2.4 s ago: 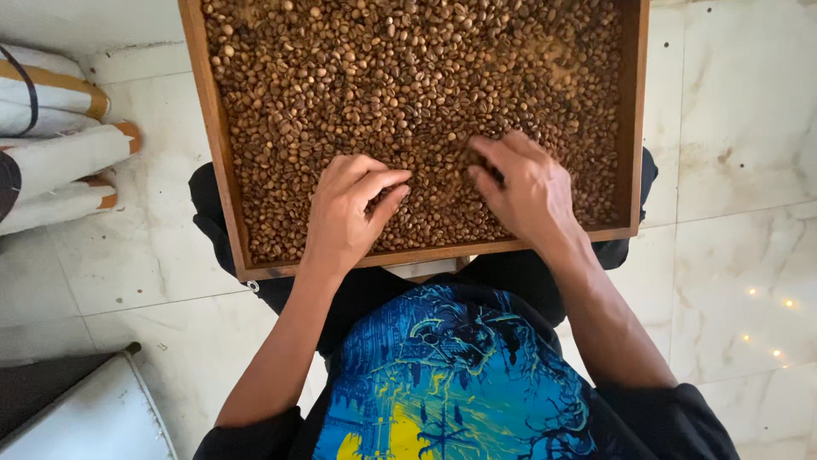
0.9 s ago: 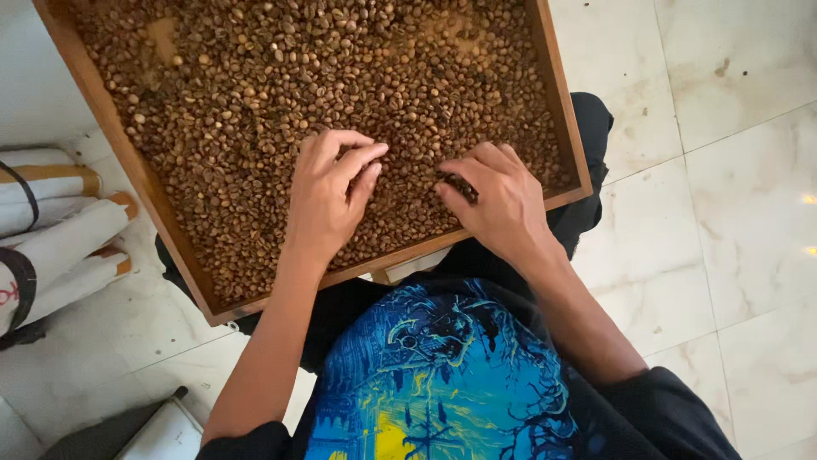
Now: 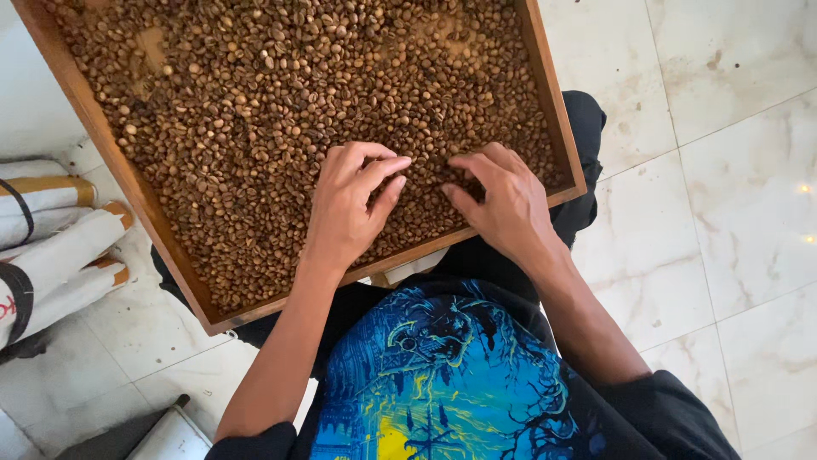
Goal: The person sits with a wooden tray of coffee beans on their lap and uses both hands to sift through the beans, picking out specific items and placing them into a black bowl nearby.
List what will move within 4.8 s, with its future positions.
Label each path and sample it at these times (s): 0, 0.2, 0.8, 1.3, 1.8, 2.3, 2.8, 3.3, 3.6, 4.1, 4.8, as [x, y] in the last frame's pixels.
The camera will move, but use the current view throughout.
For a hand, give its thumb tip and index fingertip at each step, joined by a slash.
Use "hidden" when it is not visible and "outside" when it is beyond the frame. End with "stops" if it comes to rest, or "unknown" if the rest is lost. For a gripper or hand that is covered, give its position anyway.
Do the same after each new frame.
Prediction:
pile of brown coffee beans: [300, 128] [298, 126] [301, 116] [315, 100] [320, 103] [322, 104] [323, 102] [302, 110] [297, 105] [295, 108] [290, 114]
left hand: [403, 178]/[411, 162] [405, 179]/[413, 164] [470, 152]/[481, 141] [524, 138]/[535, 129] [541, 178]/[528, 175] [543, 182]/[528, 177] [515, 150]/[502, 154] [443, 145]/[449, 142] [427, 159]/[433, 137] [437, 166]/[441, 152] [466, 171]/[476, 147]
right hand: [450, 185]/[453, 164] [450, 184]/[451, 169] [511, 179]/[517, 161] [580, 160]/[567, 142] [590, 158]/[574, 142] [602, 159]/[585, 142] [585, 165]/[575, 149] [545, 182]/[540, 177] [528, 187]/[532, 182] [534, 171]/[538, 175] [489, 185]/[492, 158]

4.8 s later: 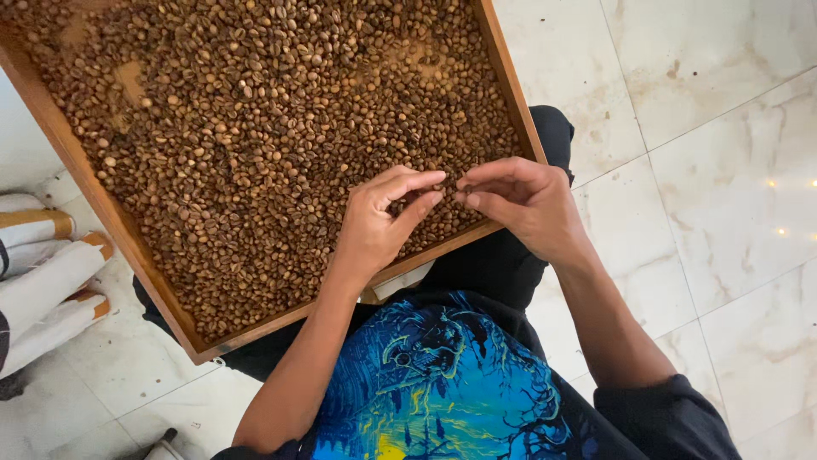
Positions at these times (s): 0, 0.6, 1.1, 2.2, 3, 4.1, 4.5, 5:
pile of brown coffee beans: [274, 134] [274, 134] [273, 124] [234, 179] [219, 183] [273, 146] [279, 151] [275, 162]
left hand: [440, 193]/[449, 169] outside [311, 194]/[308, 171] [170, 254]/[216, 238] [153, 252]/[207, 233] [307, 223]/[286, 192] [341, 211]/[339, 197] [282, 213]/[286, 199]
right hand: [464, 203]/[465, 178] outside [340, 207]/[329, 172] [328, 202]/[330, 199] [312, 210]/[308, 209] [419, 175]/[418, 145] [385, 216]/[368, 195] [388, 190]/[375, 175]

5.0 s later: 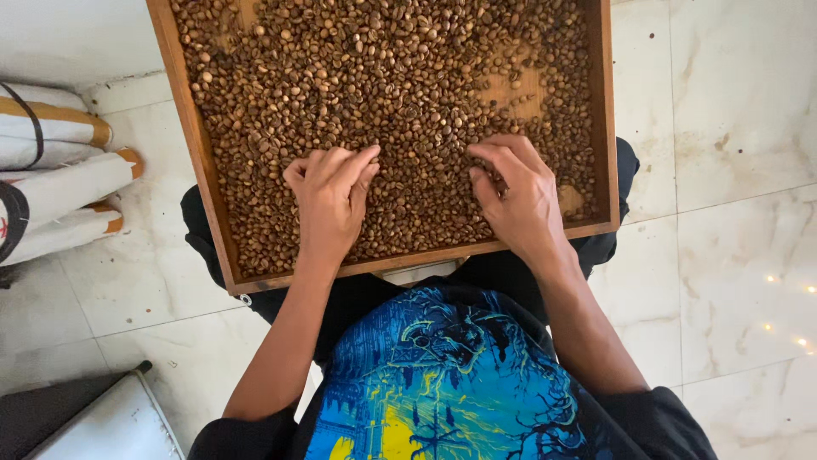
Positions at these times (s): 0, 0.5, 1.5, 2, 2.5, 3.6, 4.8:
pile of brown coffee beans: [389, 109] [388, 112] [371, 91] [380, 74] [386, 82] [384, 89] [381, 98]
left hand: [373, 162]/[377, 150] [381, 170]/[378, 154] [350, 158]/[301, 102] [422, 140]/[397, 73] [414, 120]/[402, 85] [377, 132]/[373, 123] [368, 137]/[356, 105]
right hand: [475, 168]/[468, 150] [451, 179]/[448, 164] [407, 168]/[412, 127] [465, 179]/[474, 132] [401, 80]/[407, 28] [461, 123]/[455, 107] [427, 139]/[425, 103]

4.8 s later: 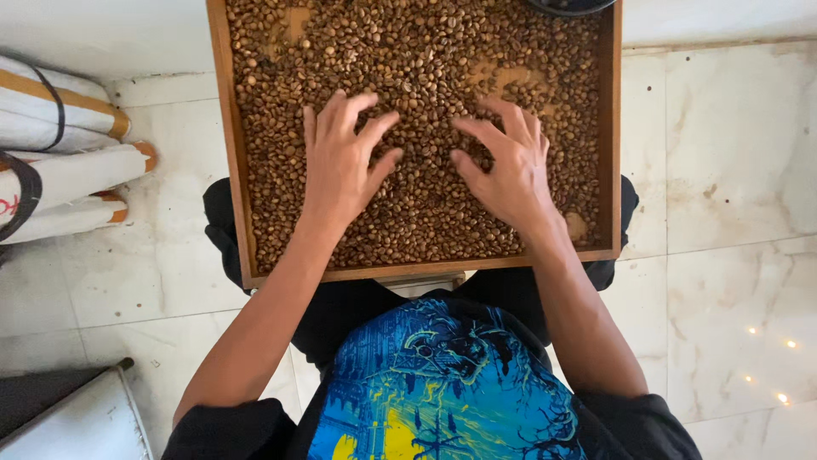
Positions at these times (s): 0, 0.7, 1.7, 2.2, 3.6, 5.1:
left hand: [401, 147]/[394, 117] [395, 226]/[356, 146] [412, 166]/[402, 129] [450, 147]/[436, 91] [405, 172]/[383, 110] [384, 136]/[382, 125]
right hand: [457, 154]/[459, 121] [446, 200]/[473, 137] [460, 171]/[465, 134] [443, 168]/[458, 115] [477, 161]/[485, 118] [478, 138]/[467, 129]

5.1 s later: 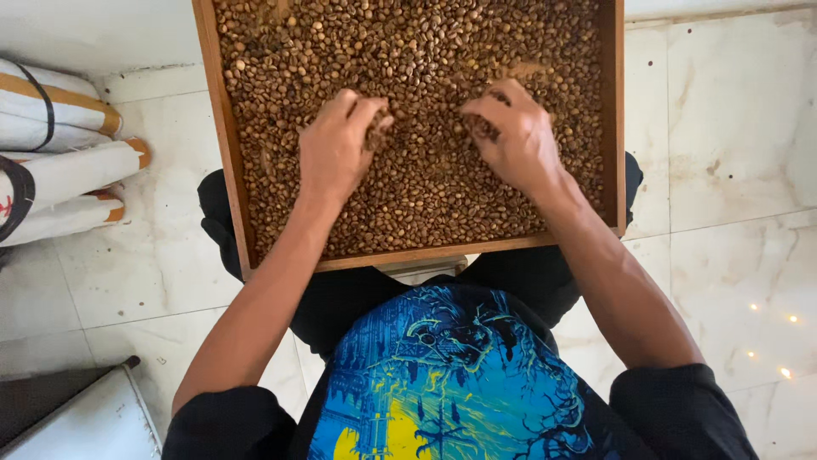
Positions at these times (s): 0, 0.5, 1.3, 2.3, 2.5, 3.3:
pile of brown coffee beans: [415, 102] [415, 101] [416, 82] [420, 104] stops
left hand: [379, 119]/[377, 107] [396, 128]/[378, 104] [427, 49]/outside [390, 117]/[408, 78] [408, 165]/[394, 101] [406, 154]/[396, 79]
right hand: [477, 117]/[466, 108] [459, 136]/[459, 107] [420, 49]/outside [470, 99]/[455, 78] [470, 145]/[474, 99] [477, 128]/[480, 85]

